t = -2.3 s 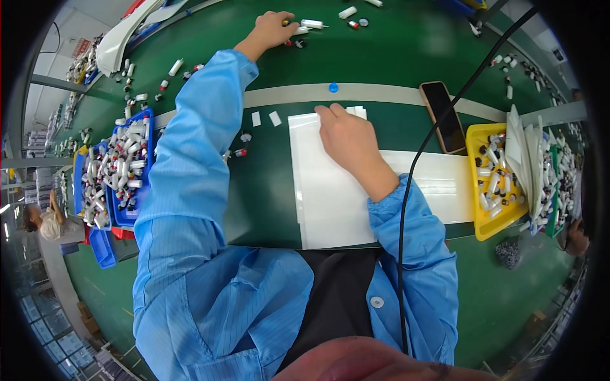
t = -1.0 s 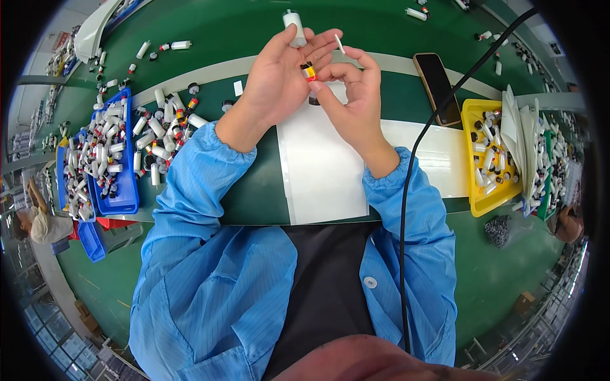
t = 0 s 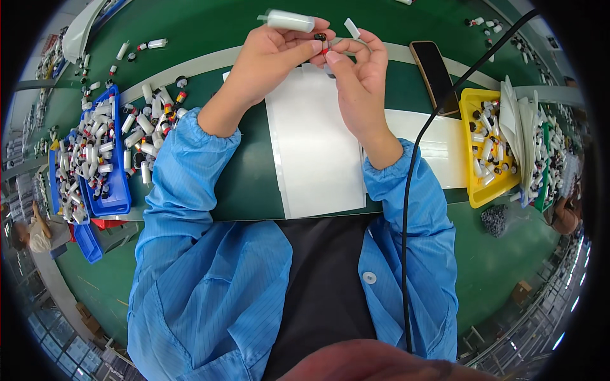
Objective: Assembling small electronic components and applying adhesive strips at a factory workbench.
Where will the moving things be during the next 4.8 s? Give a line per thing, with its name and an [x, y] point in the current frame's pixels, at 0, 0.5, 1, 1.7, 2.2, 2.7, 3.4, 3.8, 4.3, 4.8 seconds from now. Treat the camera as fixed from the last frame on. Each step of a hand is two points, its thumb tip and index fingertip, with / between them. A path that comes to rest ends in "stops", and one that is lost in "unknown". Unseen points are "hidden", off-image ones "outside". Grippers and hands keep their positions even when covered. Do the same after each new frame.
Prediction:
white cylinder with wired components: [291, 20] [287, 27] [300, 44] [310, 91] [228, 45] [167, 23] stops
white cylinder with wired components: hidden hidden hidden hidden outside outside outside [303, 9] [290, 6] [291, 10]
small white adhesive strip: [352, 28] [338, 49] [328, 50] [345, 71] hidden hidden hidden hidden hidden hidden
small white adhesive strip: hidden hidden hidden hidden hidden hidden [344, 27] [356, 21] stops
left hand: [317, 45]/[323, 26] [314, 43]/[324, 34] [320, 53]/[336, 39] [328, 72]/[340, 45] [139, 85]/[138, 71] [190, 3]/outside [284, 7]/[316, 12] [320, 34]/[334, 19] [321, 45]/[332, 7] [329, 45]/[324, 6]
right hand: [334, 57]/[354, 31] [356, 51]/[349, 43] [341, 51]/[338, 46] [350, 54]/[332, 30] [310, 79]/[307, 66] [313, 82]/[314, 67] [316, 68]/[348, 35] [335, 56]/[360, 30] [334, 55]/[353, 28] [349, 47]/[359, 27]

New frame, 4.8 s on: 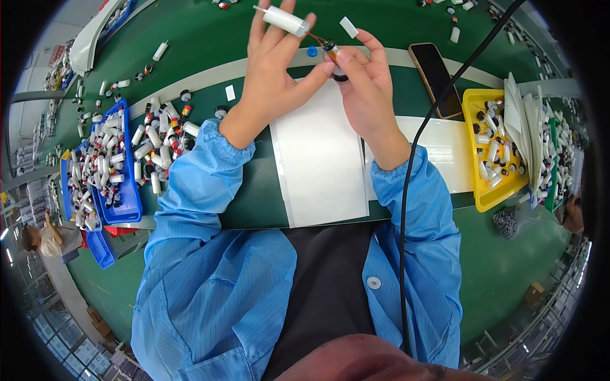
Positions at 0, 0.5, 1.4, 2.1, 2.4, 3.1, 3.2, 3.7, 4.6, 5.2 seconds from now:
white cylinder with wired components: [285, 21] [283, 53] [282, 54] [290, 62] [292, 63] [292, 79] [268, 78] [130, 85] [130, 85] hidden
white cylinder with wired components: hidden hidden hidden hidden hidden hidden hidden [182, 11] [289, 40] [291, 20]
small white adhesive strip: [349, 27] [342, 34] [346, 36] [326, 60] [326, 58] [343, 76] [328, 66] hidden hidden hidden
left hand: [324, 54]/[316, 16] [321, 58]/[329, 34] [319, 53]/[328, 36] [322, 64]/[332, 49] [326, 68]/[334, 53] [334, 79]/[348, 51] [308, 72]/[322, 39] [154, 45]/[148, 36] [268, 47]/[295, 52] [275, 30]/[308, 36]
right hand: [344, 55]/[354, 33] [336, 56]/[345, 39] [332, 64]/[352, 41] [335, 60]/[335, 52] [334, 59]/[335, 53] [348, 59]/[335, 39] [339, 62]/[328, 45] [321, 86]/[319, 77] [320, 78]/[320, 74] [314, 71]/[332, 37]

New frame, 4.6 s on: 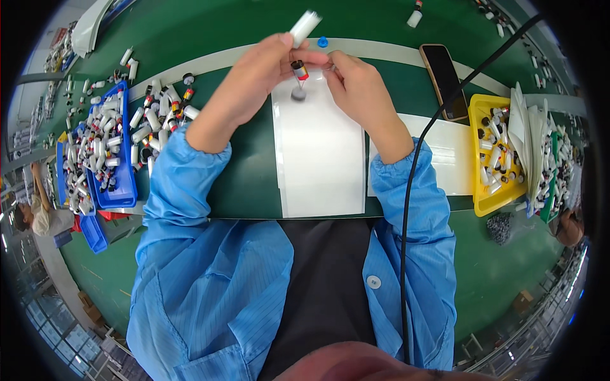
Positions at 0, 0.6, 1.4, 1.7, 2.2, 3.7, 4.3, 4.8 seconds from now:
white cylinder with wired components: [303, 29] [309, 8] [311, 12] [321, 22] [323, 27] [157, 40] [137, 57] [137, 57]
white cylinder with wired components: hidden hidden hidden hidden hidden [205, 6] outside [297, 74]
small white adhesive strip: hidden [350, 18] [372, 28] [363, 40] [342, 51] hidden hidden hidden
left hand: [282, 33]/[309, 41] [290, 17]/[323, 27] [328, 37]/[333, 19] [332, 45]/[342, 27] [337, 53]/[348, 33] [150, 39]/[148, 27] outside [295, 45]/[295, 73]
right hand: [330, 70]/[331, 66] [327, 62]/[348, 30] [361, 48]/[376, 29] [378, 45]/[372, 35] [355, 51]/[350, 44] [342, 73]/[334, 62] [339, 75]/[329, 64] [335, 74]/[333, 68]

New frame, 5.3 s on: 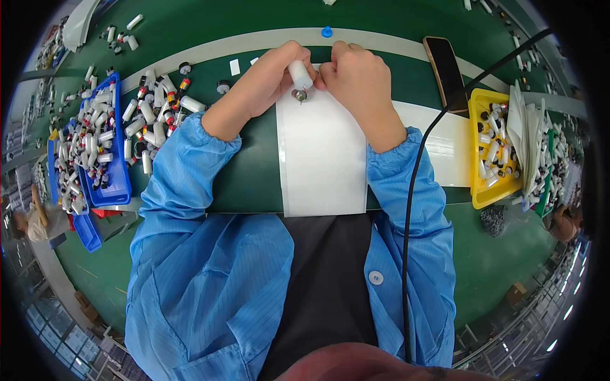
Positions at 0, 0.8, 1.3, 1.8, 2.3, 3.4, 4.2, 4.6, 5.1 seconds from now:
white cylinder with wired components: [299, 74] [300, 72] [308, 80] [287, 13] [280, 30] [311, 27] [285, 14] [314, 4] [309, 6]
small white adhesive strip: hidden hidden [373, 58] [356, 66] hidden hidden [351, 24] [361, 28] [362, 32]
small white adhesive strip: hidden hidden hidden hidden hidden [346, 15] [384, 6] [390, 12] [405, 14]
left hand: [304, 45]/[299, 73] [304, 45]/[299, 72] [312, 54]/[317, 80] outside/[308, 15] [314, 17]/[319, 38] [347, 34]/[344, 30] outside/[316, 10] [330, 32]/[347, 21] [336, 37]/[344, 18]
right hand: [333, 65]/[340, 59] [341, 64]/[344, 53] [385, 47]/[369, 40] [360, 42]/[343, 30] [353, 75]/[351, 61] [354, 49]/[357, 33] [335, 54]/[377, 13] [340, 57]/[391, 17] [368, 42]/[402, 17]

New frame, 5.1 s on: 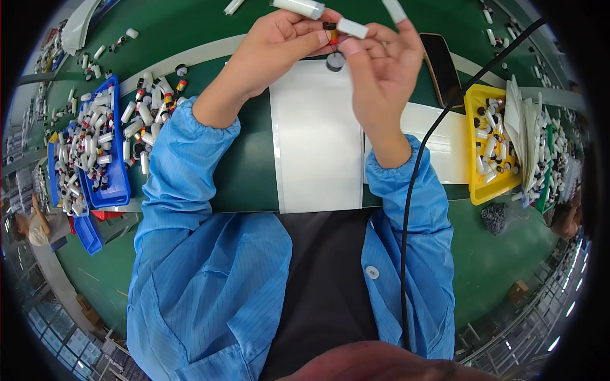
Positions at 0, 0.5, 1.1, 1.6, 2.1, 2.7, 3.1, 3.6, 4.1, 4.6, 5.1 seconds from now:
white cylinder with wired components: [299, 6] [310, 13] [319, 15] [321, 16] [319, 17] [260, 42] hidden hidden hidden hidden hidden
white cylinder with wired components: hidden hidden hidden hidden hidden outside outside outside [297, 1] [290, 1] [294, 5]
small white adhesive strip: [352, 29] [348, 37] [344, 34] [339, 35] [340, 38] hidden hidden hidden hidden hidden hidden
small white adhesive strip: [394, 10] [369, 11] [378, 19] [377, 21] [383, 32] [363, 15] [342, 40] [357, 22] [352, 23] [339, 27] [337, 31]
left hand: [326, 35]/[334, 16] [332, 37]/[343, 23] [337, 42]/[343, 25] [335, 42]/[340, 24] [338, 49]/[345, 30] [271, 44]/[282, 26] [171, 0]/outside outside [321, 31]/[332, 19] [323, 34]/[328, 9] [325, 35]/[328, 11]
right hand: [357, 39]/[391, 13] [363, 34]/[367, 12] [356, 41]/[381, 19] [355, 35]/[368, 14] [353, 42]/[382, 24] [353, 52]/[359, 23] [351, 47]/[350, 42] [342, 52]/[360, 27] [336, 54]/[355, 25] [336, 52]/[343, 29] [344, 36]/[343, 33]

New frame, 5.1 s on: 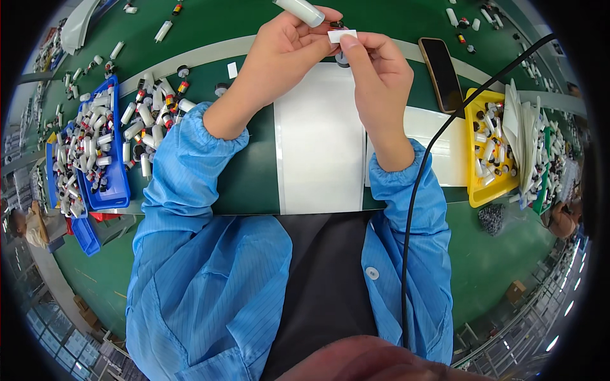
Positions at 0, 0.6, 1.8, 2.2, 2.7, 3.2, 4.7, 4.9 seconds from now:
white cylinder with wired components: [301, 10] [306, 24] [134, 33] stops
white cylinder with wired components: hidden hidden [146, 39] [145, 41] outside outside [329, 19] [329, 21]
small white adhesive strip: hidden hidden hidden [358, 66] [358, 65] [356, 20] [339, 45] [341, 47]
left hand: [329, 40]/[332, 15] [334, 39]/[341, 22] [149, 19]/[143, 11] [146, 42]/[140, 41] outside outside/[323, 2] [341, 50]/[348, 21] [340, 58]/[349, 25]
right hand: [349, 41]/[347, 38] [348, 45]/[354, 43] [361, 70]/[356, 62] [360, 69]/[361, 61] [365, 69]/[366, 63] [333, 62]/[363, 32] [357, 47]/[346, 43] [356, 48]/[349, 45]

